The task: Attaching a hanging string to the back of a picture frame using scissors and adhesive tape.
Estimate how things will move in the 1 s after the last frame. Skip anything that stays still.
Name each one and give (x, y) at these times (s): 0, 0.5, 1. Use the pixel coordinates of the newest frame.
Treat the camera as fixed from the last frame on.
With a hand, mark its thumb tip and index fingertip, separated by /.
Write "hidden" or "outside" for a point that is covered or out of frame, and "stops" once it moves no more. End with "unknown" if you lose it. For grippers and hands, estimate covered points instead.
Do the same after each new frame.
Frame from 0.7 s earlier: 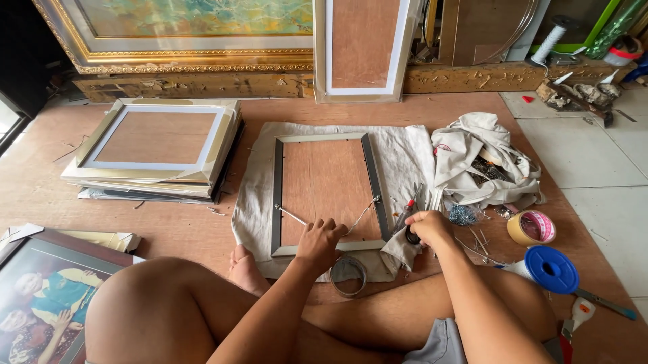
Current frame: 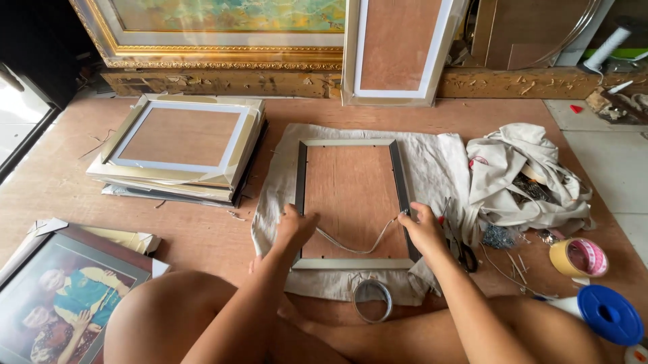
dark-edged picture frame with hanging string: (351, 202) (353, 200) (363, 150)
left hand: (315, 212)/(296, 212) (310, 204)/(293, 216) (304, 167)/(292, 166)
right hand: (399, 214)/(413, 205) (413, 193)/(423, 199) (421, 174)/(409, 167)

